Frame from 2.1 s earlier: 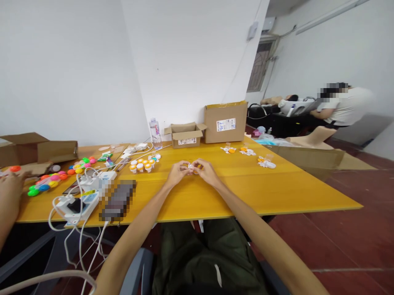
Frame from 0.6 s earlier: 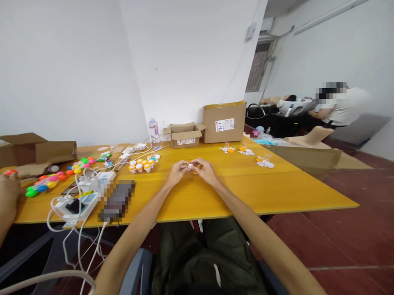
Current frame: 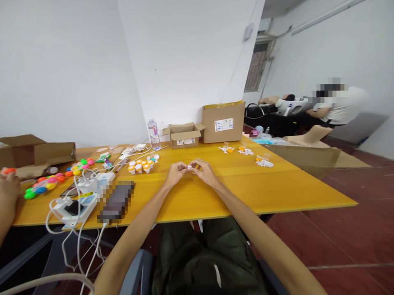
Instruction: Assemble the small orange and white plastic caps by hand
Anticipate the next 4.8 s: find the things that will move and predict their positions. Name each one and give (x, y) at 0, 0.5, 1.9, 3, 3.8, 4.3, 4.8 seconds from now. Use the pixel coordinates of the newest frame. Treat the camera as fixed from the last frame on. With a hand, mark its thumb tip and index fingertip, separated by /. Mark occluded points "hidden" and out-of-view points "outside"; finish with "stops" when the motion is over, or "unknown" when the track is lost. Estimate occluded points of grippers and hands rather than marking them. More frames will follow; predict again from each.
small white plastic insert: (190, 167) (190, 168) (197, 159) (194, 167) (191, 170) stops
clear plastic cover: (191, 167) (190, 168) (175, 165) (177, 169) stops
left hand: (192, 169)/(188, 170) (191, 170)/(188, 172) (178, 165)/(177, 163) (194, 176)/(193, 164) (194, 176)/(194, 169) stops
right hand: (187, 168)/(188, 169) (187, 168)/(188, 170) (195, 157)/(196, 159) (192, 167)/(193, 168) (189, 171)/(188, 172) stops

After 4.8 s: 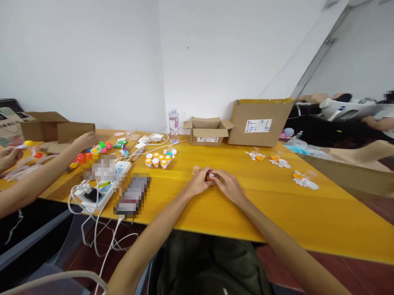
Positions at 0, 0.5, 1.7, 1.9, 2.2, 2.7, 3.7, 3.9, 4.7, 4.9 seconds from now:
right hand: (211, 176)/(207, 175) (213, 176)/(209, 177) (213, 175)/(211, 177) (212, 176)/(211, 176) (212, 175)/(210, 176) (212, 173)/(209, 176) (213, 173)/(209, 178) (213, 173)/(209, 178) (195, 165)/(194, 161) (188, 171)/(187, 163)

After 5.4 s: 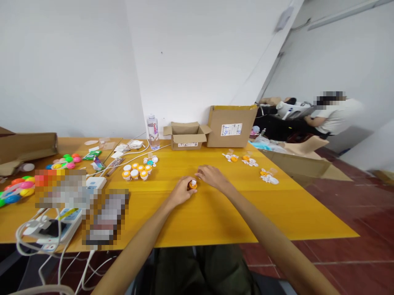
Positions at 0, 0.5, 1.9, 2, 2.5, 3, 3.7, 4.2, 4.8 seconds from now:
orange and white round cap base: (193, 186) (192, 185) (189, 179) (189, 179) (190, 180) (192, 181) (191, 184) (191, 184) (191, 180)
left hand: (195, 191)/(197, 185) (194, 189)/(195, 183) (194, 185)/(191, 177) (194, 185)/(191, 177) (195, 186)/(192, 177) (197, 186)/(195, 180) (195, 183)/(196, 184) (194, 179)/(193, 186) (196, 186)/(194, 181)
right hand: (197, 174)/(197, 175) (198, 180)/(195, 174) (199, 179)/(197, 176) (198, 178)/(198, 175) (195, 185)/(193, 179) (195, 185)/(193, 180) stops

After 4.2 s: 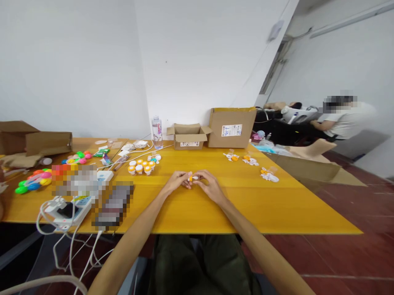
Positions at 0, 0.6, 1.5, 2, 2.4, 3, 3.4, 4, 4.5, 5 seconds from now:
left hand: (193, 173)/(193, 181) (195, 180)/(194, 176) (195, 180)/(194, 176) (194, 172)/(192, 181) (195, 175)/(194, 177) (194, 173)/(193, 178) (195, 176)/(194, 177) (195, 175)/(194, 180) (196, 179)/(195, 177) (196, 183)/(195, 175)

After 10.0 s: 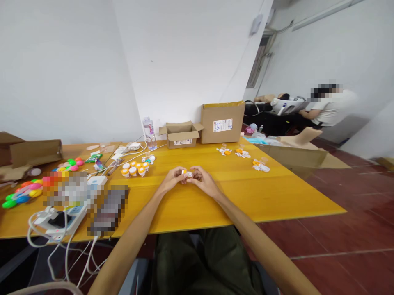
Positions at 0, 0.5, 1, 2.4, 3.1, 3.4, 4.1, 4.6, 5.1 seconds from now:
right hand: (187, 179)/(187, 173) (186, 180)/(187, 174) (187, 177)/(187, 174) (187, 178)/(188, 177) (188, 177)/(187, 179) (187, 178)/(187, 178) (188, 175)/(189, 182) (187, 178)/(188, 178) (186, 181)/(187, 175)

